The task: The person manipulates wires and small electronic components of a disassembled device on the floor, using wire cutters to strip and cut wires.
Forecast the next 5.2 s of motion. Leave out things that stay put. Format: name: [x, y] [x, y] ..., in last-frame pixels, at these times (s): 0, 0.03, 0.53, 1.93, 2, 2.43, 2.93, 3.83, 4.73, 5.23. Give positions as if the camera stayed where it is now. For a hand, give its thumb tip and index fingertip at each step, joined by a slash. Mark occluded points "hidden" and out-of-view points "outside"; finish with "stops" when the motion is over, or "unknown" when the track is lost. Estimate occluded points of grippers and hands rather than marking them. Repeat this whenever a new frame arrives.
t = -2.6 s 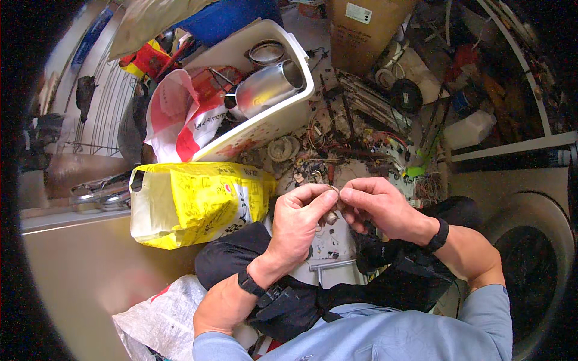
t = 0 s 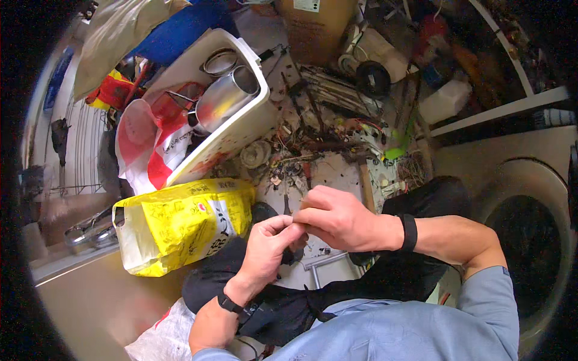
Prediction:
thin brass contact strip: hidden hidden [301, 227] [415, 198] [434, 202] hidden hidden hidden hidden hidden
small switch component: [297, 244] [297, 244] [298, 251] [366, 208] hidden hidden hidden hidden hidden hidden
left hand: [300, 224]/[305, 228] [300, 225]/[305, 230] [301, 237]/[307, 239] [366, 195]/[377, 198] [372, 182]/[376, 181] [350, 142]/[346, 139] [283, 124]/[279, 116] [291, 154]/[288, 137] [286, 150]/[285, 142] [285, 187]/[281, 181]
right hand: [307, 225]/[305, 217] [306, 227]/[304, 218] [318, 239]/[318, 233] [440, 210]/[433, 205] [458, 212]/[450, 205] unknown

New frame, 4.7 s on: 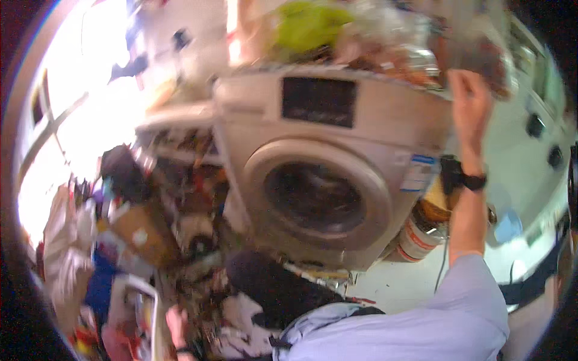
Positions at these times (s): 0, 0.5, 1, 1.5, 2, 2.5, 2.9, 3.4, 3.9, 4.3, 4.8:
black round kettle connector with red wires: hidden hidden hidden [215, 285] [218, 282] [178, 276] [161, 287] [160, 296] [165, 299] [167, 306] [161, 310]
left hand: [184, 311]/[182, 309] [182, 318]/[181, 318] [181, 330]/[175, 324] [192, 331]/[187, 326] [193, 326]/[188, 321] [197, 300]/[191, 293] [166, 294]/[164, 285] [161, 299]/[161, 296] [164, 306]/[166, 301] [155, 301]/[163, 294] [152, 301]/[156, 296]
right hand: [453, 73]/[454, 73] [232, 202]/[228, 197] [257, 283]/[261, 282] [218, 286]/[210, 280] [217, 267]/[216, 271] [162, 236]/[163, 249] [140, 250]/[139, 260] [161, 291]/[166, 294] [163, 292]/[169, 298] [165, 300]/[165, 299] [163, 288]/[164, 285]

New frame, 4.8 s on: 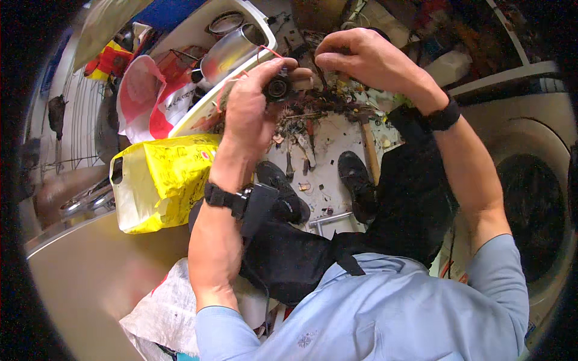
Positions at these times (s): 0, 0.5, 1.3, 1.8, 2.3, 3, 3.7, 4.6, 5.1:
black round kettle connector with red wires: [277, 88] [242, 82] [257, 94] [287, 78] [286, 87] [259, 82] [224, 97] [251, 106] [269, 89]
red-handled needle-nose pliers: [389, 173] [389, 173] [389, 173] [389, 168] [404, 165] [412, 65] [279, 121] [296, 137] [314, 129]
left hand: [276, 63]/[293, 61] [229, 60]/[246, 51] [247, 67]/[262, 66] [278, 48]/[297, 55] [275, 58]/[291, 62] [228, 54]/[256, 59] [194, 77]/[224, 74] [257, 81]/[260, 91] [274, 63]/[278, 69]
right hand: [321, 61]/[323, 56] [342, 86]/[342, 78] [401, 230]/[404, 227] [387, 180]/[388, 179] [408, 167]/[409, 173] [409, 92]/[386, 88] [289, 143]/[300, 153] [292, 158]/[310, 165] [308, 147]/[320, 159]

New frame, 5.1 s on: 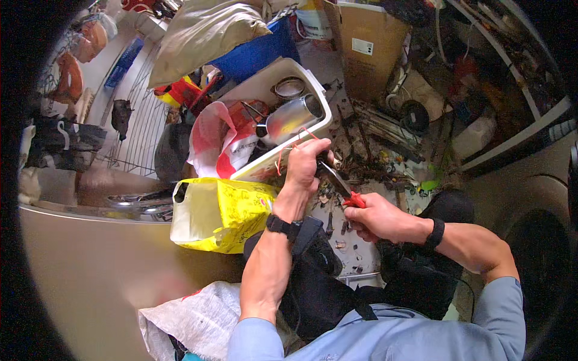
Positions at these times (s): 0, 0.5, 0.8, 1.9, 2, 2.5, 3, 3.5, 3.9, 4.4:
black round kettle connector with red wires: [321, 161] [290, 156] [303, 157] [318, 167] [319, 167] [325, 173] [326, 169] [299, 161] [290, 151] [275, 157]
red-handled needle-nose pliers: [352, 198] [373, 201] [370, 201] [371, 194] [360, 199] [358, 200] [355, 198] [364, 211] [392, 211] [378, 217]
small brass contact ring: hidden hidden hidden hidden hidden hidden hidden [329, 181] [367, 195] hidden
left hand: [326, 140]/[329, 146] [277, 130]/[291, 141] [289, 132]/[306, 142] [303, 142]/[324, 152] [303, 143]/[326, 151] [327, 148]/[334, 162] [329, 146]/[332, 156] [285, 136]/[301, 147] [278, 125]/[289, 135] [264, 134]/[277, 140]
right hand: [346, 211]/[354, 221] [367, 216]/[378, 223] [367, 214]/[372, 225] [368, 211]/[369, 218] [361, 214]/[363, 222] [357, 214]/[361, 223] [352, 215]/[362, 225] [362, 224]/[373, 230] [393, 220]/[402, 223] [387, 223]/[392, 223]

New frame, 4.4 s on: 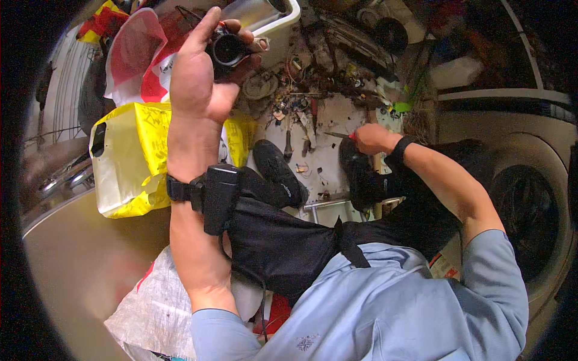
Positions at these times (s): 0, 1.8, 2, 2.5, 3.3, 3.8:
black round kettle connector with red wires: [228, 49] [256, 82] [242, 90] hidden hidden hidden
left hand: [212, 16]/[232, 23] [248, 49]/[264, 60] [244, 60]/[253, 68] [276, 69]/[282, 79] [258, 88]/[254, 85] [229, 83]/[234, 88]
right hand: [361, 144]/[366, 145] [372, 137]/[372, 131] [412, 187]/[412, 188] [392, 242]/[390, 240] [376, 256]/[376, 255] [363, 251]/[364, 252]

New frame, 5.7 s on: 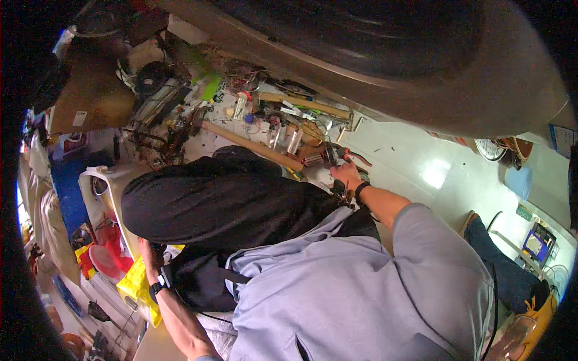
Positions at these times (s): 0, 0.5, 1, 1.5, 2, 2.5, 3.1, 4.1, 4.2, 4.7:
black round kettle connector with red wires: [157, 245] [147, 249] [103, 232] [94, 247] [97, 235] [109, 242] [112, 239] [112, 229] stops
left hand: [146, 228]/[148, 223] [135, 233]/[141, 235] [91, 225]/[95, 216] [84, 241]/[87, 231] [89, 235]/[89, 221] [105, 241]/[103, 231] [107, 248]/[106, 231] [118, 237]/[122, 238] [119, 236]/[123, 237] [115, 240]/[119, 240]
right hand: [335, 180]/[335, 170] [337, 188]/[334, 184] [276, 127]/[279, 120] [199, 151]/[204, 143] [84, 187]/[85, 178] [112, 246]/[98, 238] [120, 236]/[107, 233] [108, 223]/[112, 230] [108, 221]/[113, 229] [109, 224]/[113, 234]

